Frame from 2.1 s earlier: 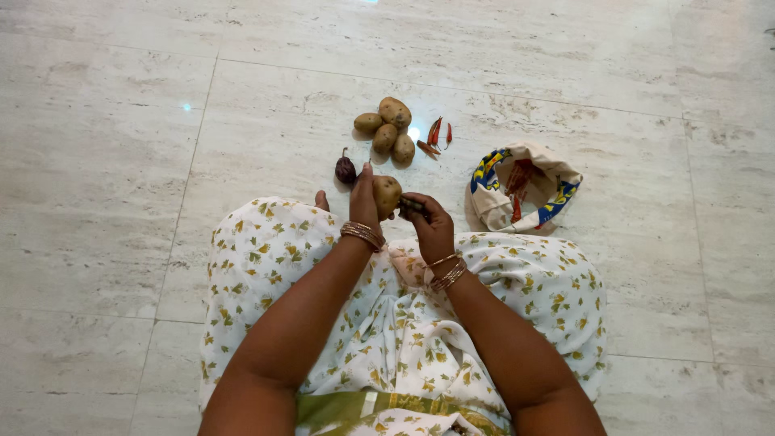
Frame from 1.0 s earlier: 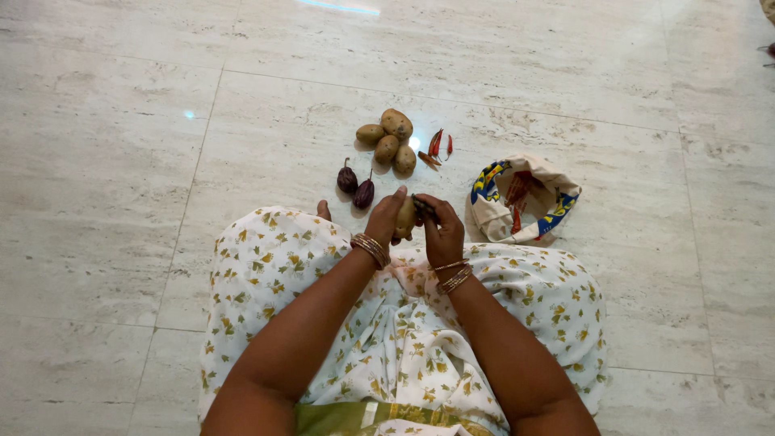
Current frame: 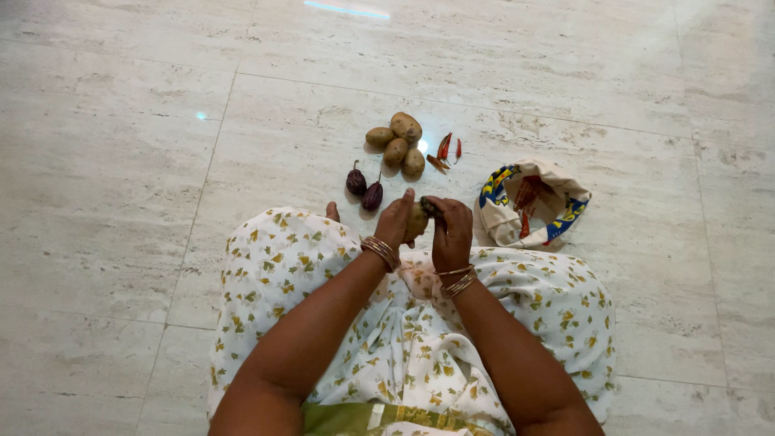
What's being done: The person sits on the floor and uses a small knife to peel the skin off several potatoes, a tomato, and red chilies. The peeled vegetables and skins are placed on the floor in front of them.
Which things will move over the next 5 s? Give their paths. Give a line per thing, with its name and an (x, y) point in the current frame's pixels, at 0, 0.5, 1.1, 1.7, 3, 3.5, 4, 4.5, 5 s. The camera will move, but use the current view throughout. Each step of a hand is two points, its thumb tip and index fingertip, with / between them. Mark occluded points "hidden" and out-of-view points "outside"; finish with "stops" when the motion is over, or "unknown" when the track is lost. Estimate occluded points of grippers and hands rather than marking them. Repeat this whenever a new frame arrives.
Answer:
brown potato: (415, 219) (413, 217) (413, 216) (412, 217) (394, 218) (395, 216) (390, 211) (401, 221) (407, 225)
small dark green scrubbing cloth: (430, 208) (425, 211) (433, 208) (431, 209) (412, 220) (401, 225) (410, 220) (425, 214) (423, 211)
left hand: (409, 190)/(418, 208) (401, 185)/(416, 203) (400, 184)/(416, 202) (401, 183)/(415, 204) (375, 185)/(385, 195) (381, 182)/(392, 195) (368, 178)/(379, 189) (382, 184)/(394, 198) (400, 187)/(404, 207)
right hand: (438, 216)/(431, 199) (434, 218)/(427, 201) (436, 213)/(429, 198) (431, 213)/(427, 199) (419, 223)/(409, 210) (413, 226)/(402, 213) (415, 225)/(407, 209) (425, 216)/(419, 200) (431, 216)/(422, 204)

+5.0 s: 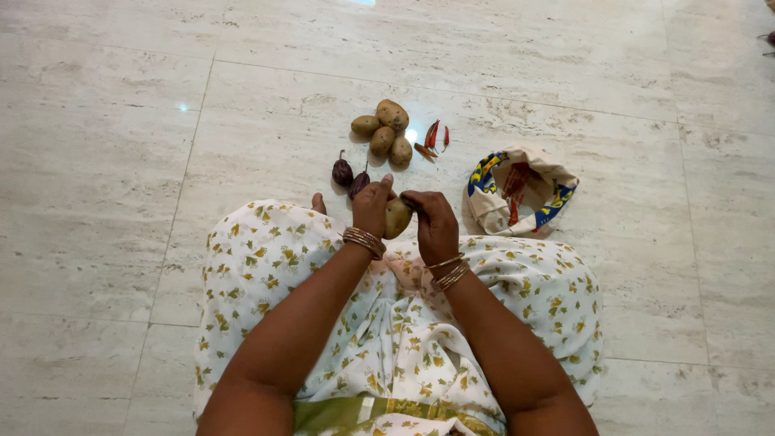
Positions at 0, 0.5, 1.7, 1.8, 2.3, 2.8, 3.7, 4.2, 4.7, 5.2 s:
brown potato: (395, 217) (383, 207) (389, 208) (394, 213) (394, 213) (395, 212) (383, 195) (381, 194) (387, 199) (394, 206)
small dark green scrubbing cloth: (411, 202) (393, 213) (400, 209) (405, 206) (404, 208) (404, 209) (385, 213) (387, 209) (407, 204) (412, 201)
left hand: (387, 178)/(392, 199) (360, 173)/(381, 190) (386, 176)/(391, 189) (395, 180)/(399, 193) (395, 183)/(398, 196) (394, 182)/(393, 193) (370, 172)/(382, 182) (365, 168)/(379, 178) (378, 177)/(386, 190) (387, 180)/(391, 200)
right hand: (419, 208)/(409, 195) (406, 218)/(394, 205) (409, 216)/(399, 196) (413, 212)/(404, 193) (413, 215)/(403, 192) (410, 218)/(404, 194) (403, 217)/(393, 208) (405, 216)/(398, 206) (415, 209)/(408, 197) (416, 207)/(414, 195)

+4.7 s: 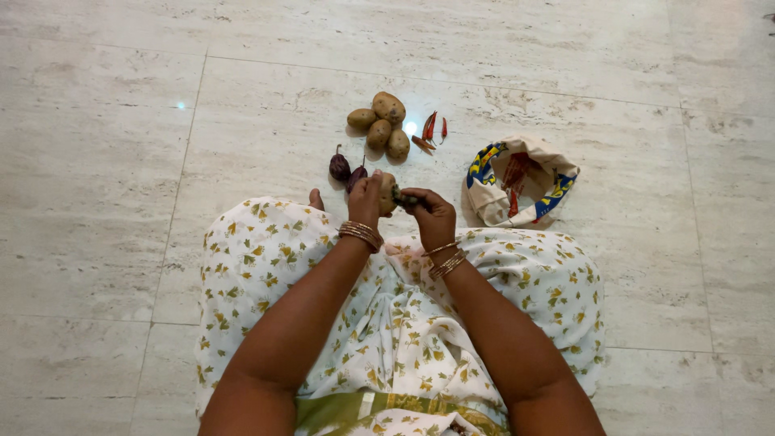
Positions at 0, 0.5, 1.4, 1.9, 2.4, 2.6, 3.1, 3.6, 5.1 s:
brown potato: (385, 193) (392, 200) (377, 189) (383, 194) (395, 204) (384, 195) (394, 203) (395, 202) (399, 101)
left hand: (375, 171)/(383, 184) (384, 174)/(389, 194) (387, 178)/(381, 183) (393, 185)/(384, 188) (403, 193)/(395, 199) (393, 189)/(385, 189) (404, 199)/(394, 198) (406, 203)/(392, 198) (410, 109)/(391, 86)

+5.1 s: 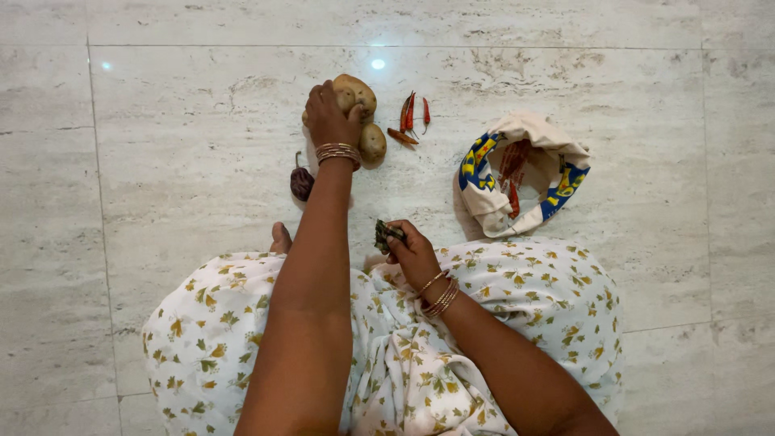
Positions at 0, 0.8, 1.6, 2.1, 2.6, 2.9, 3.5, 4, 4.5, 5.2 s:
brown potato: (344, 99) (326, 120) stops
small dark green scrubbing cloth: (386, 235) (463, 171) (471, 197) (477, 213) (401, 267) (393, 277) (397, 275) (387, 276) (387, 276) (373, 291)
red chili: (513, 200) hidden hidden (473, 188) (388, 252) (369, 241) (374, 250) stops
left hand: (360, 109)/(329, 83) (333, 239)/(321, 214) (372, 297)/(357, 264) (377, 281)/(365, 262) (376, 269)/(375, 255) (362, 258)/(360, 245) (370, 267)/(370, 251) stops
right hand: (389, 238)/(385, 229) (462, 175)/(464, 158) (492, 174)/(506, 161) (476, 192)/(468, 193) (394, 260)/(391, 253) (404, 284)/(400, 266) (399, 275)/(396, 267) (393, 278)/(390, 272) (392, 277)/(388, 272) (379, 295)/(376, 289)

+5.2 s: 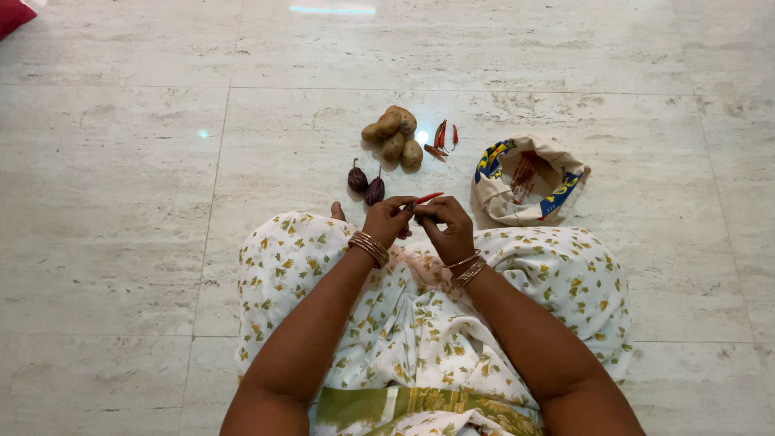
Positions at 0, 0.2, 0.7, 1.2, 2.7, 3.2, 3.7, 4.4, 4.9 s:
small dark green scrubbing cloth: (417, 212) (435, 200) (435, 200) (421, 209) (420, 208) (426, 206) (432, 206) (420, 223) (421, 220)
red chili: (423, 200) (418, 202) (418, 202) (419, 200) (414, 207) (415, 207) (415, 208) (408, 210) (409, 205)
right hand: (421, 217)/(419, 208) (437, 199)/(436, 192) (437, 199)/(436, 194) (425, 212)/(423, 204) (422, 215)/(421, 204) (427, 210)/(426, 201) (431, 204)/(430, 197) (417, 219)/(415, 209) (423, 213)/(420, 206)

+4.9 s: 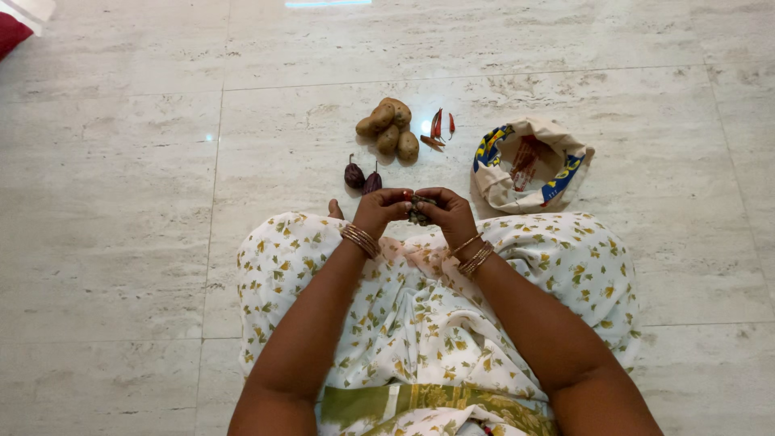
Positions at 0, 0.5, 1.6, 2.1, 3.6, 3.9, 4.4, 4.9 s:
small dark green scrubbing cloth: (420, 211) (418, 213) (400, 218) (407, 213) (427, 199) (424, 201) (417, 205) (429, 202)
left hand: (407, 203)/(410, 193) (406, 200)/(410, 197) (392, 194)/(395, 184) (400, 203)/(403, 191) (413, 216)/(413, 201) (409, 215)/(411, 199) (405, 209)/(414, 192) (413, 207)/(414, 199)
right hand: (422, 204)/(419, 196) (419, 206)/(417, 198) (405, 223)/(400, 214) (412, 213)/(408, 205) (420, 202)/(419, 193) stops

